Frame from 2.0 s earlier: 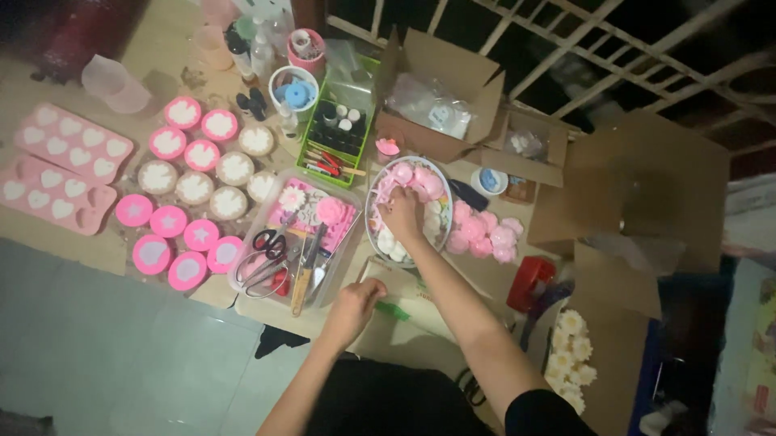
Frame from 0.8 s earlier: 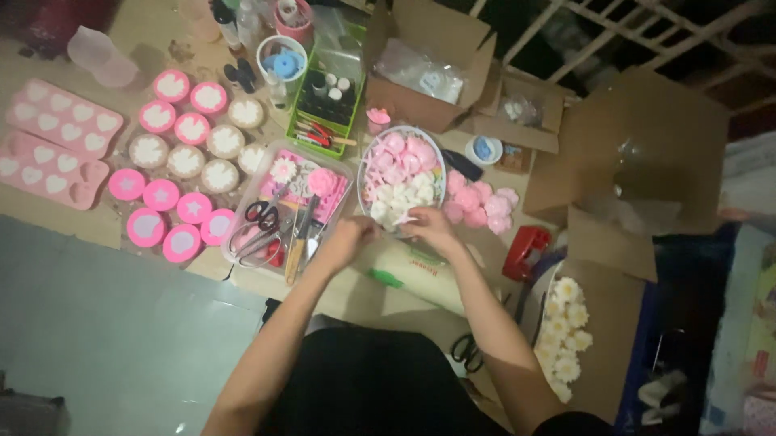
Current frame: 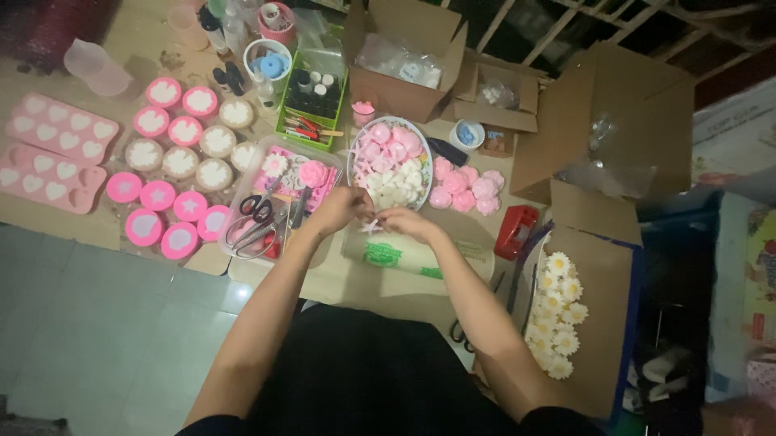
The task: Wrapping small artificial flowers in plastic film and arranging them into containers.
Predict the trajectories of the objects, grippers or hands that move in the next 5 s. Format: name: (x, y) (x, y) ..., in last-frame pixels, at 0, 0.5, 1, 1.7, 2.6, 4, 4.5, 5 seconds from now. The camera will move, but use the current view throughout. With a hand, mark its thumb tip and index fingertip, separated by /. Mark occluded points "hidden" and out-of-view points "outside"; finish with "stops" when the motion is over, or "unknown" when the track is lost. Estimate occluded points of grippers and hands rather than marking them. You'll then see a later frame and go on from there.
pale pink star-shaped flower: (371, 226) (371, 224) (370, 226) (376, 225) (378, 235) (375, 222) (374, 220) (409, 216)
large black-handled scissors: (469, 322) (469, 322) (469, 322) (469, 322) (482, 337) (432, 271) (403, 270) (485, 346)
left hand: (368, 211)/(369, 211) (366, 206)/(366, 204) (370, 217)/(368, 208) (376, 232)/(372, 222) (380, 233)/(372, 237) (377, 221)/(374, 223) (374, 219)/(373, 221) (405, 198)/(405, 204)
right hand: (385, 227)/(373, 224) (369, 238)/(370, 226) (367, 237)/(366, 222) (376, 236)/(379, 226) (464, 341)/(476, 345) (437, 288)/(435, 257) (402, 286)/(404, 260) (471, 340)/(487, 342)

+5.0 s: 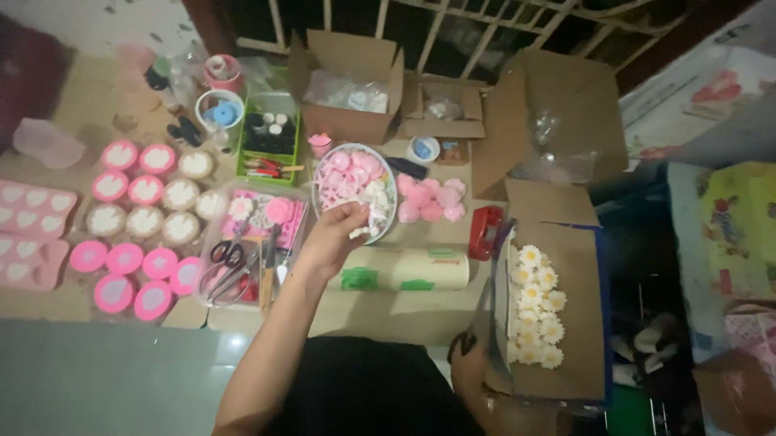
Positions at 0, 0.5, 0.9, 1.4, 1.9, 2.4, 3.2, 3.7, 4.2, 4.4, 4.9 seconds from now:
pale pink star-shaped flower: (370, 226) (430, 223) (431, 220) (435, 242) (436, 248) (440, 257) (424, 251) (431, 255) (425, 261) (420, 269) (420, 279)
left hand: (363, 210)/(364, 215) (417, 217)/(416, 228) (419, 214)/(421, 222) (421, 235)/(424, 241) (430, 251)/(425, 250) (429, 253)/(432, 247) (423, 256)/(426, 241) (429, 263)/(432, 254) (425, 265)/(428, 231) (418, 272)/(427, 257) (414, 289)/(431, 277)
right hand: (457, 340)/(472, 339) (463, 296)/(468, 285) (436, 248)/(438, 244) (443, 246)/(448, 242) (449, 242)/(448, 238) (450, 244)/(458, 241) (449, 262)/(453, 259) (455, 247)/(457, 243) (428, 265)/(412, 261) (421, 269)/(398, 267) (416, 271)/(399, 278)

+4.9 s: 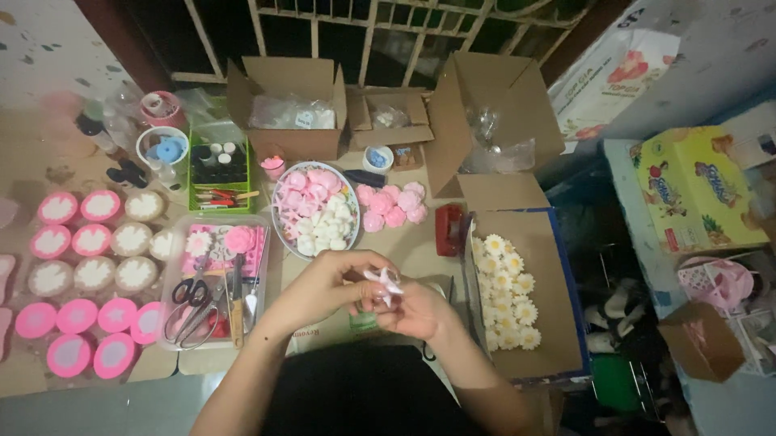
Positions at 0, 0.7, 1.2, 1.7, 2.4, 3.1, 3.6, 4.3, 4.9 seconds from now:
pale pink star-shaped flower: (384, 282) (382, 284) (385, 280) (384, 274) (381, 273) (378, 267) (383, 267) (390, 281) (390, 285)
left hand: (378, 291)/(392, 277) (384, 298)/(383, 283) (383, 293)/(384, 274) (385, 284)/(382, 249) (383, 287)/(382, 269) (384, 282)/(379, 264) (390, 280)/(385, 267) (393, 301)/(395, 284) (389, 299)/(385, 281)
right hand: (382, 275)/(367, 285) (402, 285)/(401, 277) (403, 262)/(403, 265) (395, 267)/(390, 266) (395, 283)/(396, 264) (386, 274)/(394, 265) (401, 259)/(403, 259) (394, 274)/(393, 269) (404, 283)/(391, 282)

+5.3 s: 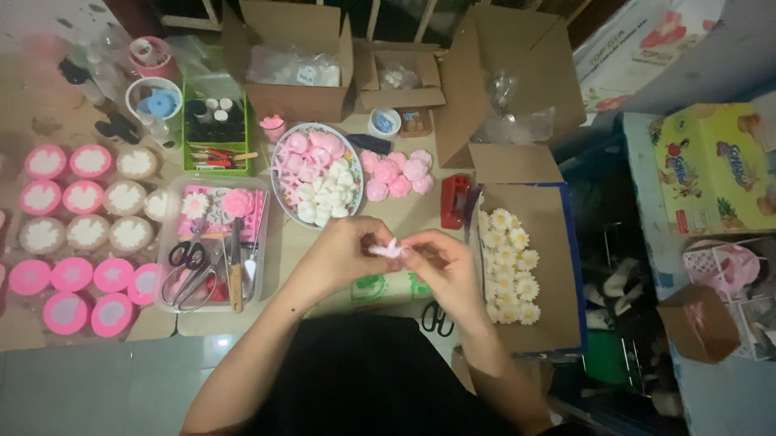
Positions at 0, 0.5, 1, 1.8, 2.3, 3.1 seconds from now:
pale pink star-shaped flower: (388, 249) (388, 241) (387, 243) (395, 240) (398, 231) (393, 230)
left hand: (395, 267)/(388, 253) (392, 250)/(387, 237) (395, 255)/(386, 241) (392, 254)/(389, 244) (388, 243)/(393, 220) (388, 243)/(394, 234)
right hand: (405, 255)/(403, 248) (407, 255)/(407, 229) (405, 233)/(412, 231) (412, 224)/(409, 228) (410, 231)/(400, 223) (407, 241)/(401, 225)

